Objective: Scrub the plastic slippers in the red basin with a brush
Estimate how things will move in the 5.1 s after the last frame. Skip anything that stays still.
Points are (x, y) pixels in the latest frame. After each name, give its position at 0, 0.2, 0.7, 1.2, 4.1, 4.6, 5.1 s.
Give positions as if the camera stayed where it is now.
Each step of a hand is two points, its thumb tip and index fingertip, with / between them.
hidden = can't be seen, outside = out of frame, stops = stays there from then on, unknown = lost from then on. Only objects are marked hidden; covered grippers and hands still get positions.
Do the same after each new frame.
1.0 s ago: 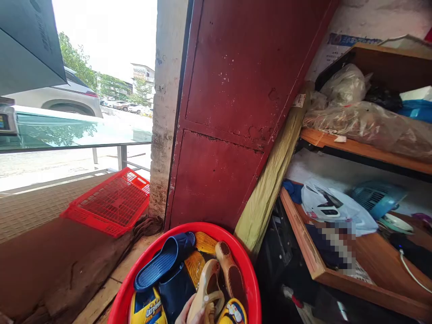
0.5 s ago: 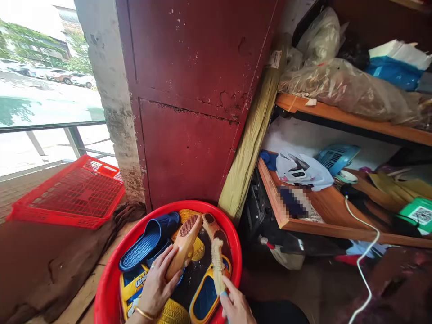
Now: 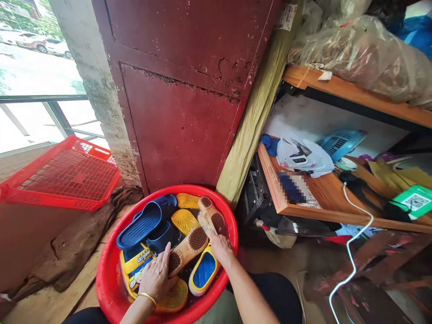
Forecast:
scrub brush with blue handle: (204, 235) (201, 232) (204, 233) (214, 221) (222, 208) stops
tan flip-flop with brown tread: (186, 251) (186, 252) (186, 250) (184, 245) (146, 217) (143, 224) (143, 224)
left hand: (169, 275)/(171, 249) (170, 275)/(171, 253) (180, 268)/(176, 251) (177, 268)/(169, 249) (141, 222)/(138, 217) (216, 221)/(212, 217) (217, 223)/(212, 223)

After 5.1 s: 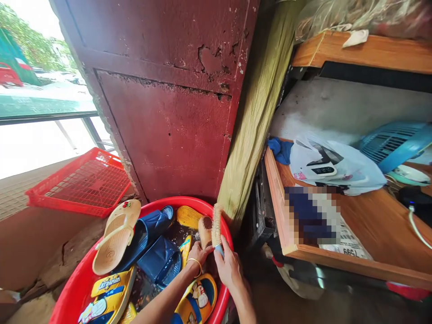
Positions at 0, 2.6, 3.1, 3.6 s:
scrub brush with blue handle: (217, 227) (162, 265) (165, 253) (150, 275)
tan flip-flop with brown tread: (205, 234) hidden (135, 317) outside
right hand: (218, 250)/(220, 235) (181, 297)/(170, 277) (177, 287)/(171, 266) (176, 303)/(166, 283)

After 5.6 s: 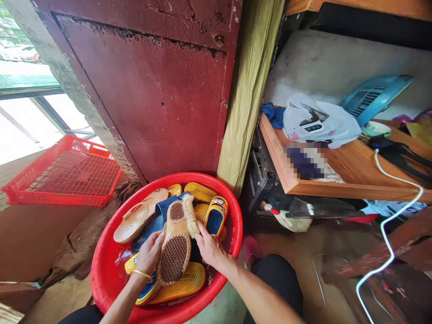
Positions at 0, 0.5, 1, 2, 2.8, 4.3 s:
scrub brush with blue handle: (191, 217) (179, 229) (195, 213) (199, 210) (204, 207) (204, 206)
tan flip-flop with brown tread: (175, 243) (182, 244) (178, 243) (170, 255) (173, 248) (176, 264)
left hand: (169, 232)/(170, 234) (187, 257)/(180, 232) (183, 254)/(174, 228) (161, 268)/(172, 238) (167, 247)/(171, 231) (181, 254)/(186, 250)
right hand: (198, 239)/(196, 223) (191, 250)/(185, 235) (199, 235)/(198, 219) (209, 231)/(204, 217) (208, 226)/(207, 211) (216, 227)/(209, 215)

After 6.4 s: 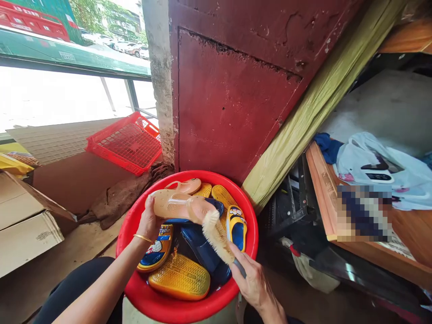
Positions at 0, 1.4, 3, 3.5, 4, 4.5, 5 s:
scrub brush with blue handle: (217, 238) (185, 254) (188, 267) (193, 255) (224, 240) (219, 225) (206, 217)
tan flip-flop with brown tread: (182, 207) (173, 232) hidden (182, 239) (176, 239) (181, 245) (179, 263)
left hand: (154, 197)/(165, 196) (173, 204)/(191, 216) unknown
right hand: (236, 267)/(228, 244) (192, 272)/(182, 254) (198, 287)/(190, 269) (205, 279)/(196, 262) (237, 267)/(232, 242) (225, 250)/(220, 234) (207, 247)/(202, 228)

